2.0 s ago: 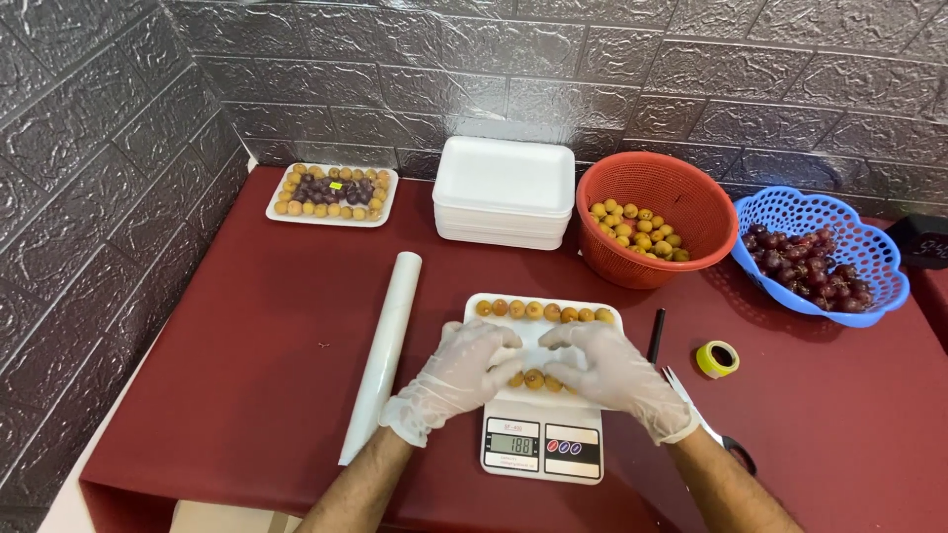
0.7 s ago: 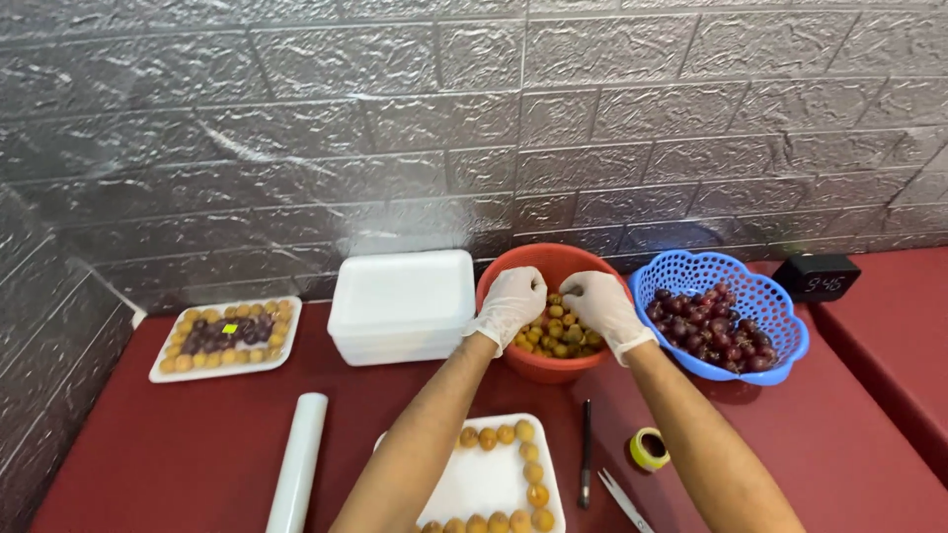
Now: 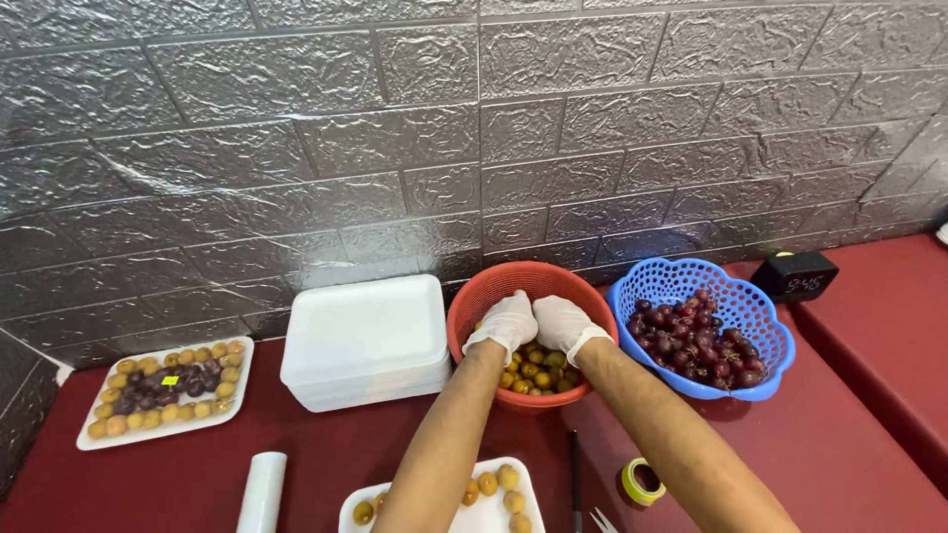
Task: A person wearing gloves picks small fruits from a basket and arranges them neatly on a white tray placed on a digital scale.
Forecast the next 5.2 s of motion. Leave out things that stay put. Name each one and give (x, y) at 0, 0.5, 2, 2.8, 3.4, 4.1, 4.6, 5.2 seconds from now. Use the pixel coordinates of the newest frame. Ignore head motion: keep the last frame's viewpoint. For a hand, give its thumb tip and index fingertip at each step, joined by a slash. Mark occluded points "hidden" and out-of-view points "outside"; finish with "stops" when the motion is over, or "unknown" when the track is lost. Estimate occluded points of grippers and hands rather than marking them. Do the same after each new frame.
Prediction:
small round yellow-brown fruit: hidden hidden (519, 298) (460, 400) (374, 517) outside stops
left hand: (536, 307)/(518, 302) (524, 306)/(520, 306) (514, 301)/(516, 290) (457, 408)/(459, 380) (371, 531)/(376, 499) outside outside outside
right hand: (536, 323)/(535, 318) (531, 318)/(532, 305) (517, 317)/(517, 290) (458, 429)/(455, 392) outside/(366, 504) outside outside outside

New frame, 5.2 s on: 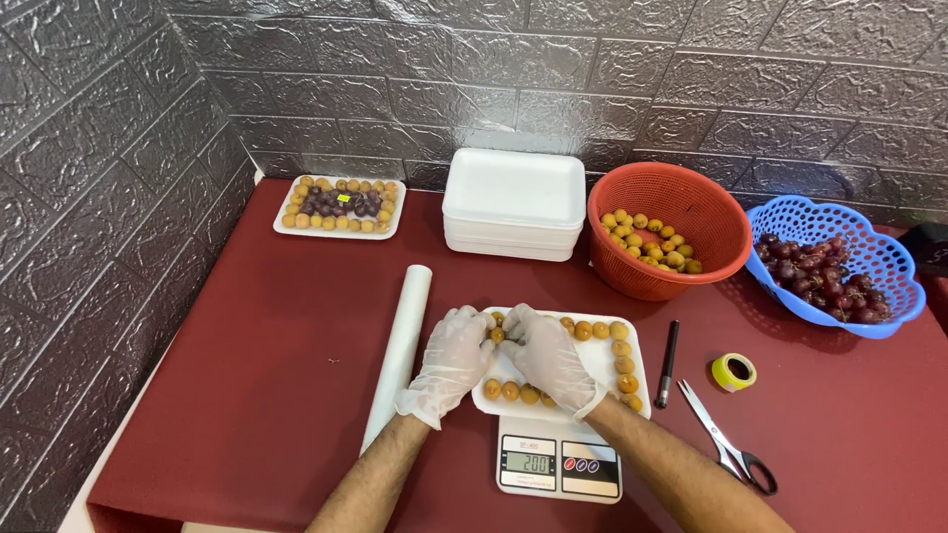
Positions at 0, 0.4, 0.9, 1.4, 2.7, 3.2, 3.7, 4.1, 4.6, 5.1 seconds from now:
left hand: (489, 346)/(490, 332) (488, 349)/(488, 334) (485, 348)/(485, 336) (485, 346)/(485, 332) (655, 208)/(653, 220) (643, 214)/(638, 218) (656, 216)/(651, 223) (649, 229)/(645, 222) (646, 239)/(642, 225) (649, 219)/(662, 219)
right hand: (505, 350)/(507, 333) (505, 350)/(507, 332) (505, 351)/(506, 334) (504, 350)/(506, 334) (686, 226)/(679, 217) (648, 230)/(639, 227) (661, 232)/(660, 234) (670, 236)/(655, 237) (663, 237)/(653, 237) (670, 224)/(656, 224)

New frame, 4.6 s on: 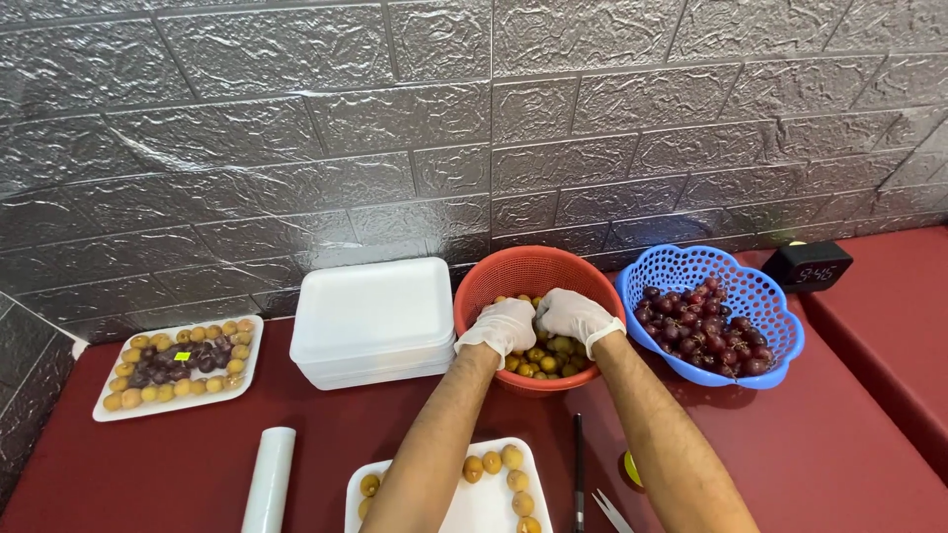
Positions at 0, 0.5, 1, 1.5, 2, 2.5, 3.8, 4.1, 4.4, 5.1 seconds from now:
small round yellow-brown fruit: hidden (536, 311) (531, 307) (528, 293) (508, 339) (442, 447) outside stops
left hand: (526, 333)/(522, 314) (520, 315)/(535, 309) (519, 311)/(532, 302) (524, 299)/(529, 286) (500, 352)/(506, 333) (432, 473)/(437, 441) outside outside outside outside
right hand: (543, 328)/(535, 325) (546, 311)/(535, 310) (539, 315)/(534, 300) (533, 314)/(531, 291) (513, 369)/(512, 338) (451, 482)/(444, 448) outside outside stops

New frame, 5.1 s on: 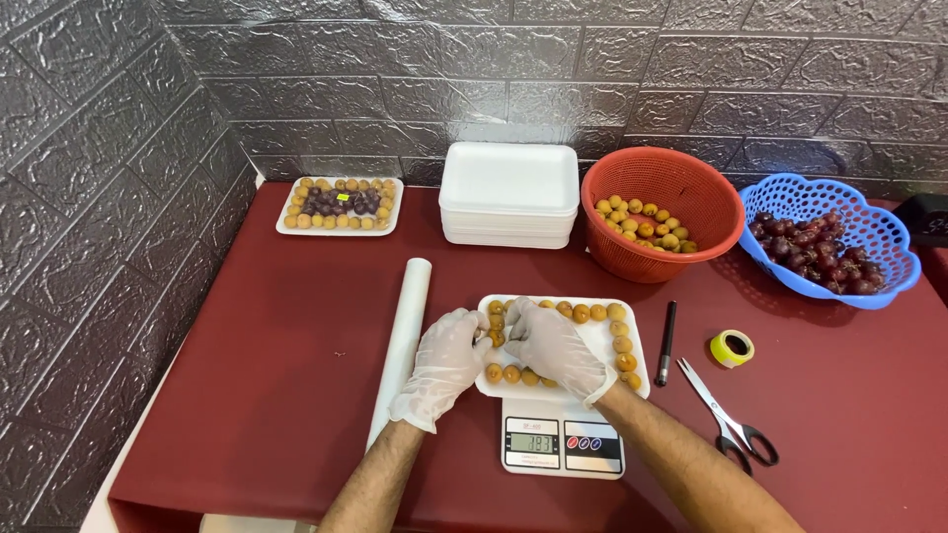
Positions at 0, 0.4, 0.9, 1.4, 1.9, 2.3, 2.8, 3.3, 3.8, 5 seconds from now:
small round orange-yellow fruit: hidden hidden hidden hidden hidden hidden (653, 190) (656, 186) (660, 190) (526, 318)
left hand: (487, 344)/(484, 333) (526, 281)/(520, 283) (649, 208)/(644, 221) (650, 208)/(652, 212) (637, 216)/(639, 216) (636, 211)/(635, 213) (644, 191)/(652, 188) (647, 188)/(653, 181) (651, 197)/(659, 183) (520, 328)/(524, 309)
right hand: (509, 351)/(512, 332) (569, 293)/(565, 282) (681, 213)/(676, 204) (666, 216)/(659, 218) (654, 224)/(660, 222) (655, 217)/(654, 207) (653, 204)/(654, 189) (660, 197)/(658, 181) (659, 207)/(661, 187) (533, 333)/(526, 307)

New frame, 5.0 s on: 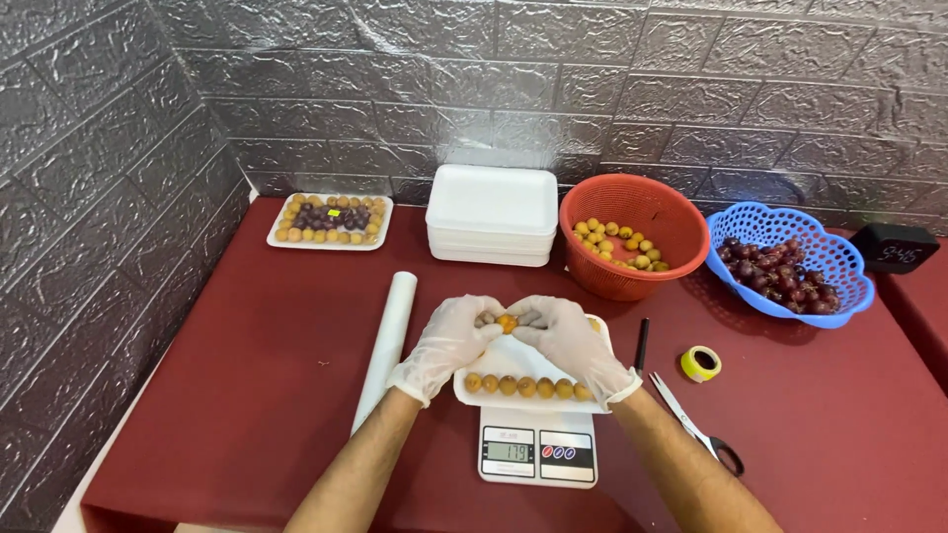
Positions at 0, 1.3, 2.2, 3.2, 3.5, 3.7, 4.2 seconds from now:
small round orange-yellow fruit: (507, 323) (475, 363) (474, 365) (475, 365) (475, 365) (475, 365) hidden
left hand: (501, 334)/(505, 316) (467, 374)/(468, 363) (465, 372)/(468, 364) (441, 341)/(442, 344) (443, 337)/(445, 342) (446, 334)/(445, 341) (539, 312)/(540, 317)
right hand: (512, 337)/(507, 313) (485, 375)/(484, 357) (483, 379)/(485, 360) (545, 332)/(543, 323) (569, 329)/(567, 326) (586, 325)/(578, 321) (649, 320)/(638, 315)

